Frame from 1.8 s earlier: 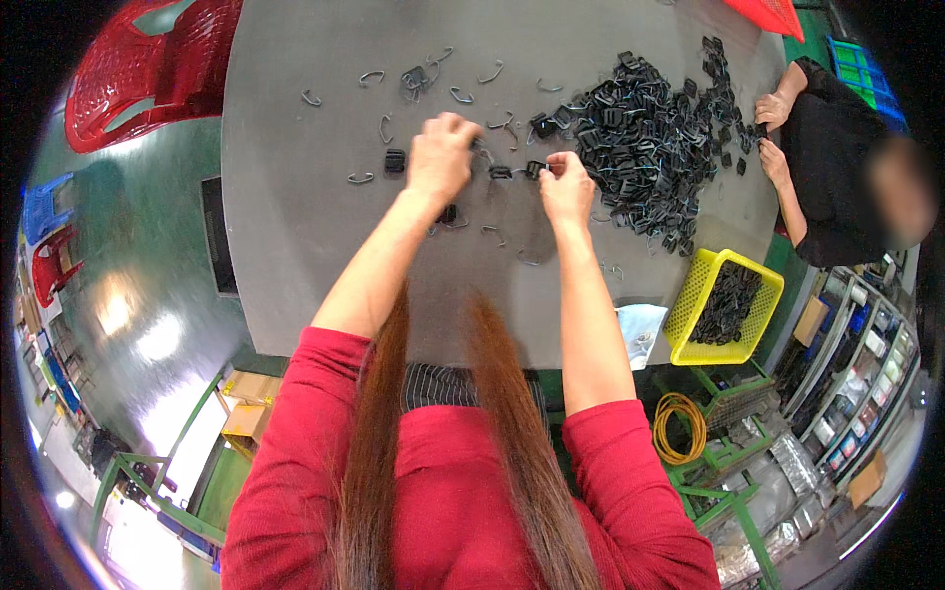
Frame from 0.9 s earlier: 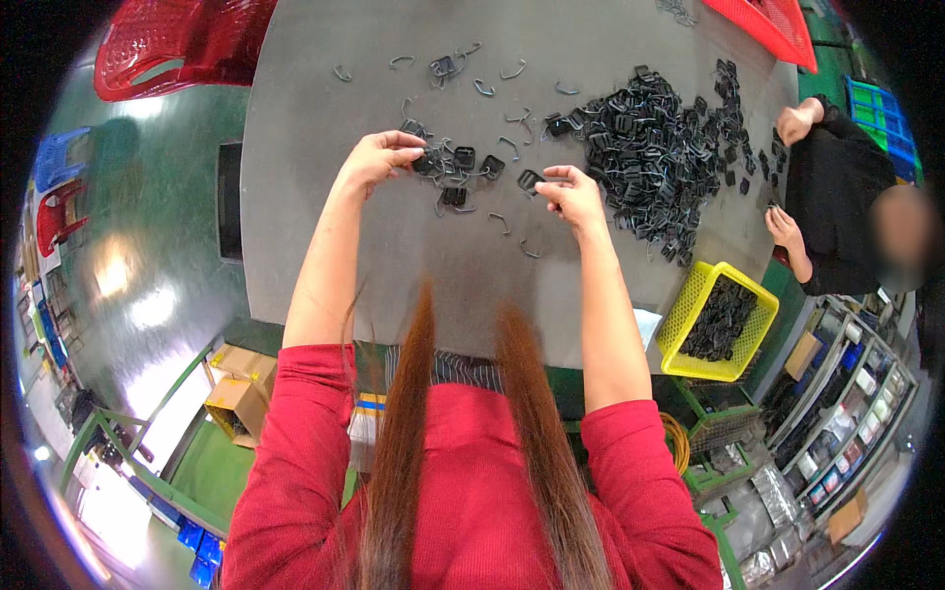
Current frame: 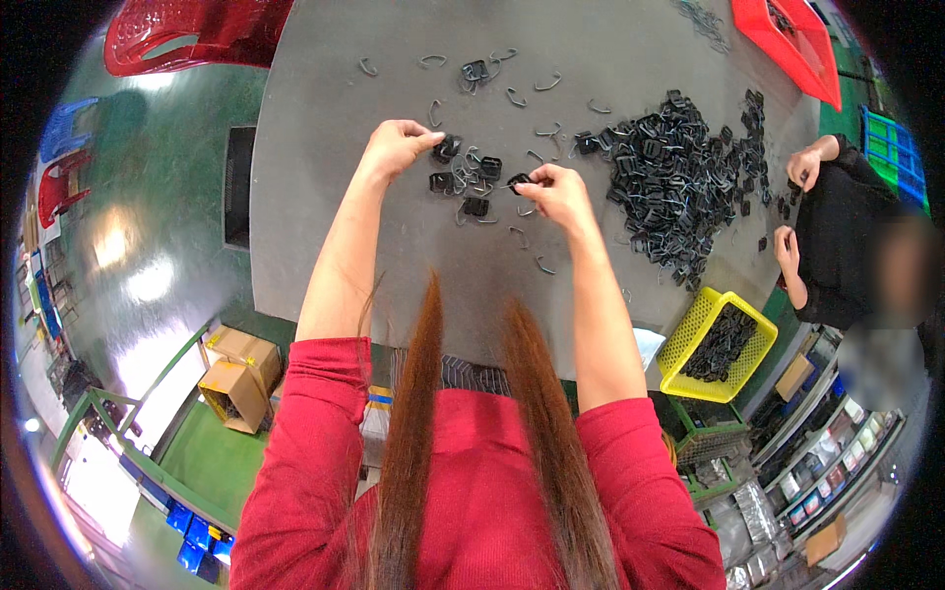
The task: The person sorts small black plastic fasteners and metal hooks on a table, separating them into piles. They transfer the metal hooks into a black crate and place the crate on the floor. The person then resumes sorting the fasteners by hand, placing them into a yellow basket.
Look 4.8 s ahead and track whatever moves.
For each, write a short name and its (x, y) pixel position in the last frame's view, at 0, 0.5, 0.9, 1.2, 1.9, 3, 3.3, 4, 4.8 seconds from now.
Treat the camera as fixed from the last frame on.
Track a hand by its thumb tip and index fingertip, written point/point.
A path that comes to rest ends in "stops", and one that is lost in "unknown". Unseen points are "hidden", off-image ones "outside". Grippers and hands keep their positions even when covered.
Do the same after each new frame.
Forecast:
handful of black plastic fasteners: (444, 147) (421, 147) (400, 148) (388, 164) (388, 190) (402, 200) (398, 200) (392, 213) (423, 286)
handful of black plastic fasteners: (521, 183) (499, 82) (479, 82) (515, 106) (569, 171) (575, 220) (570, 219) (559, 218) (593, 275)
left hand: (441, 140)/(428, 145) (450, 141)/(425, 139) (422, 147)/(418, 148) (398, 130)/(400, 142) (404, 157)/(414, 159) (423, 197)/(413, 202) (425, 202)/(417, 211) (416, 209)/(410, 222) (423, 259)/(426, 265)
right hand: (520, 192)/(530, 190) (484, 59)/(476, 60) (478, 83)/(487, 74) (526, 106)/(535, 110) (570, 166)/(578, 174) (574, 194)/(566, 194) (488, 164)/(493, 148) (548, 206)/(560, 211) (581, 257)/(588, 261)

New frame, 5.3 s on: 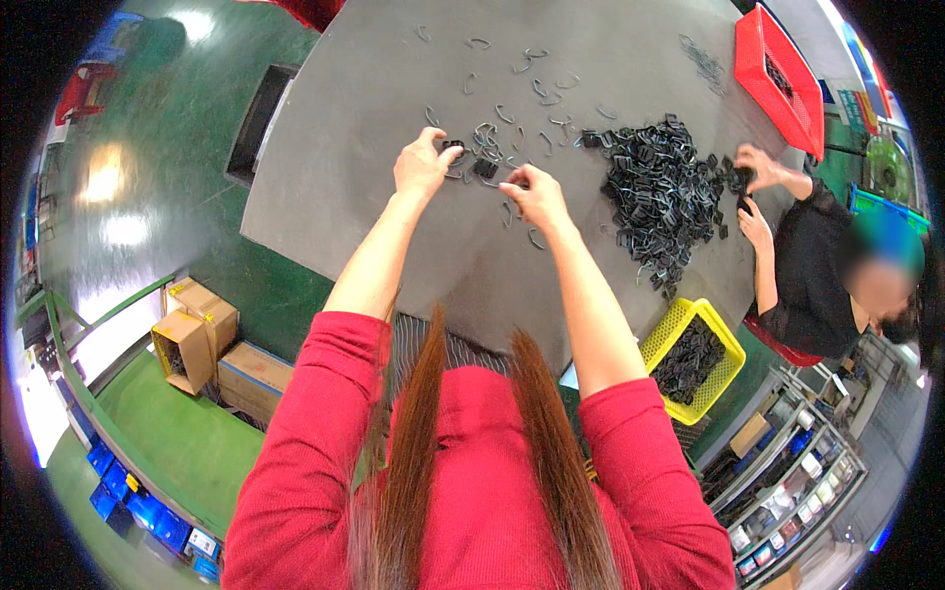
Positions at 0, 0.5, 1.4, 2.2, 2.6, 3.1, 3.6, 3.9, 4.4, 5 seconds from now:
handful of black plastic fasteners: (447, 147) (427, 183) (708, 359) hidden hidden hidden hidden hidden hidden hidden
handful of black plastic fasteners: (552, 226) (519, 192) (692, 380) hidden hidden hidden hidden hidden hidden hidden
black plastic fastener: hidden hidden hidden hidden hidden (439, 23) (449, 25) (486, 62) (547, 162) (584, 206)
pile of metal hooks: (487, 142) (487, 142) (487, 142) (487, 142) (487, 142) (487, 142) (487, 142) (487, 142) (487, 142) (516, 114)
left hand: (455, 147)/(442, 142) (441, 160)/(445, 161) (713, 362)/(708, 340) (588, 267)/(596, 253) (575, 190)/(583, 158) (567, 120)/(577, 92) (452, 30)/(439, 15) (482, 61)/(489, 54) (412, 113)/(409, 89) (586, 146)/(605, 119)
right hand: (505, 187)/(513, 186) (515, 170)/(510, 179) (714, 376)/(705, 362) (596, 321)/(618, 308) (583, 330)/(604, 312) (584, 331)/(603, 311) (589, 272)/(603, 256) (520, 96)/(528, 89) (549, 166)/(554, 168) (589, 215)/(588, 215)

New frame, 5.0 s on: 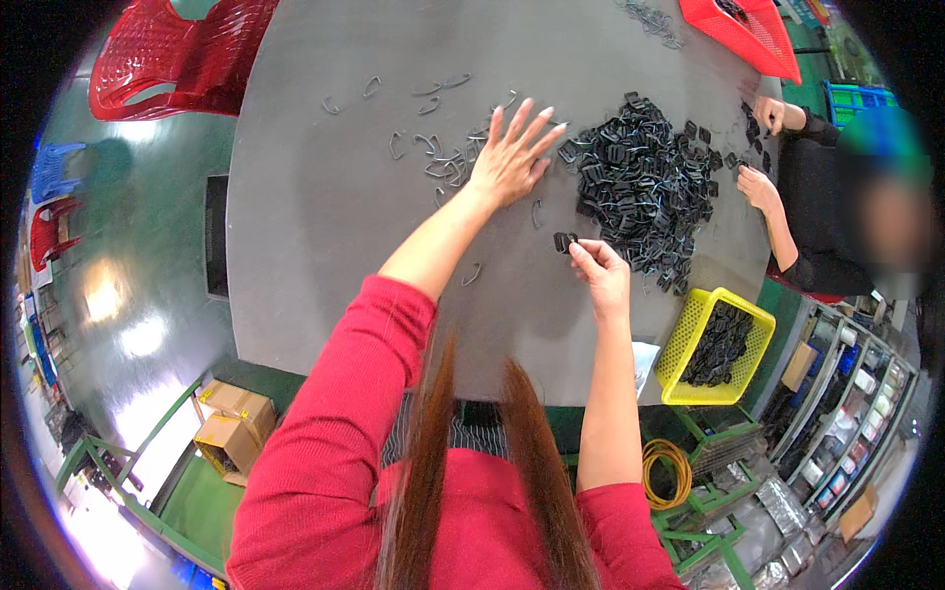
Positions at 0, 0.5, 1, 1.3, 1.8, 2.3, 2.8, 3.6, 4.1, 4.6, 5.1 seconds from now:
black plastic fastener: (564, 242) (552, 219) (578, 239) (595, 257) (678, 289) hidden hidden hidden hidden hidden hidden
pile of metal hooks: (461, 159) (417, 144) (417, 144) (417, 144) (417, 144) (409, 150) (371, 171) (264, 223) (264, 223) (248, 214) (238, 236)
left hand: (549, 165)/(560, 128) (480, 205)/(487, 166) (557, 214)/(583, 229) (574, 229)/(584, 227) (552, 242)/(559, 217) (462, 85)/(455, 56) (409, 157)/(388, 123) (439, 224)/(428, 189) (399, 308)/(394, 278) (296, 200)/(286, 172) (215, 225)/(206, 213)
right hand: (572, 248)/(573, 245) (561, 226)/(559, 226) (590, 241)/(585, 239) (605, 256)/(601, 255) (683, 292)/(678, 291) (711, 366)/(717, 360) (697, 318)/(699, 312) (679, 320)/(679, 309) (660, 334)/(660, 323) (582, 324)/(586, 312) (516, 317)/(522, 302)

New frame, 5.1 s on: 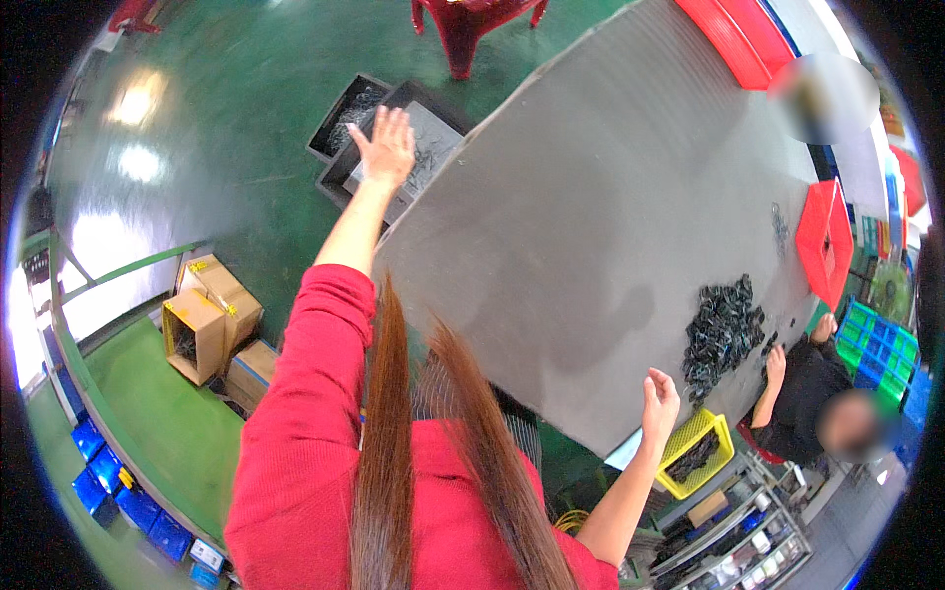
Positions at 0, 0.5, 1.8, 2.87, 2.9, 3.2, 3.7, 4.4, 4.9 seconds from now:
heap of black fasteners and hooks: (713, 329) (713, 329) (681, 294) (669, 329) stops
handful of black plastic fasteners: hidden hidden hidden (661, 374) (663, 370) (667, 329) (689, 403) (677, 375) (658, 399)
left hand: (408, 134)/(402, 114) (634, 250)/(649, 243) (661, 259)/(655, 244) (612, 343)/(623, 339) (618, 335)/(627, 330) (655, 312)/(654, 310) (646, 365)/(670, 349) (670, 333)/(667, 323) (647, 342)/(642, 333)
right hand: (648, 381)/(652, 372) (660, 402)/(669, 395) (663, 324)/(690, 311) (676, 366)/(674, 361) (677, 362)/(674, 358) (666, 327)/(674, 331) (701, 397)/(700, 391) (680, 372)/(674, 376) (667, 382)/(662, 386)

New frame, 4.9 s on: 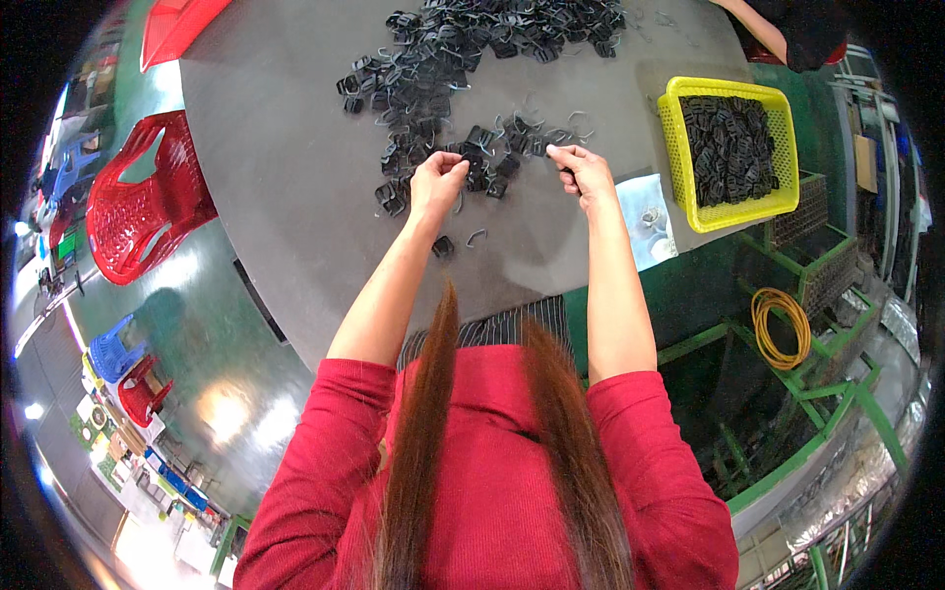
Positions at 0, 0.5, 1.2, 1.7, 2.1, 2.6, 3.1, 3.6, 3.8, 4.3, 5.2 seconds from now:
handful of black plastic fasteners: hidden hidden hidden hidden (502, 109) (558, 143) (470, 154) (475, 156) (510, 159) (507, 165) (503, 174)
handful of black plastic fasteners: hidden hidden hidden (435, 129) (424, 148) (410, 184) (391, 170) (430, 171) (446, 172) (365, 199) (427, 179)
left hand: (464, 164)/(458, 161) (490, 181)/(501, 166) (485, 140)/(471, 123) (440, 121)/(442, 124) (425, 150)/(430, 141) (405, 177)/(408, 173) (383, 164)/(386, 158) (421, 165)/(415, 173) (452, 180)/(444, 160) (378, 174)/(382, 176) (434, 180)/(436, 178)
right hand: (547, 151)/(555, 157) (552, 169)/(551, 175) (704, 125)/(713, 115) (528, 118)/(533, 110) (501, 109)/(513, 102) (542, 124)/(542, 126) (464, 147)/(473, 146) (468, 163)/(482, 146) (499, 150)/(499, 152) (462, 180)/(471, 171) (500, 176)/(510, 163)

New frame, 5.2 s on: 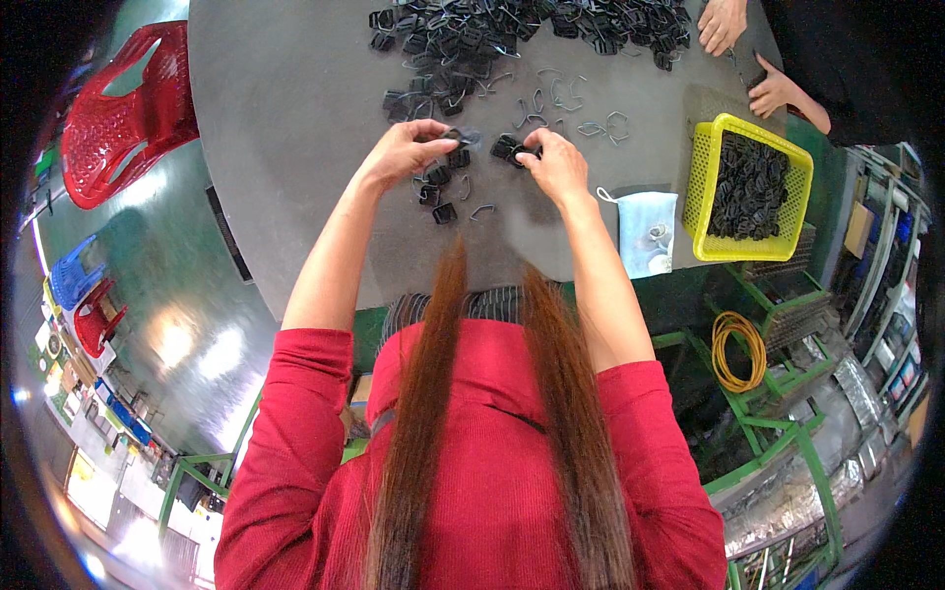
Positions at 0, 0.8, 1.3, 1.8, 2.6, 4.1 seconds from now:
handful of black plastic fasteners: (524, 152) (621, 198) hidden hidden hidden hidden
handful of black plastic fasteners: (446, 140) (391, 153) (453, 158) (464, 156) (483, 152) (348, 129)
left hand: (455, 143)/(454, 140) (395, 128)/(411, 132) (464, 169)/(447, 151) (473, 139)/(467, 147) (482, 142)/(470, 152) (344, 132)/(344, 126)
right hand: (522, 154)/(534, 143) (629, 185)/(615, 174) (558, 164)/(577, 160) (611, 114)/(632, 115) (550, 172)/(568, 156) (482, 99)/(483, 95)

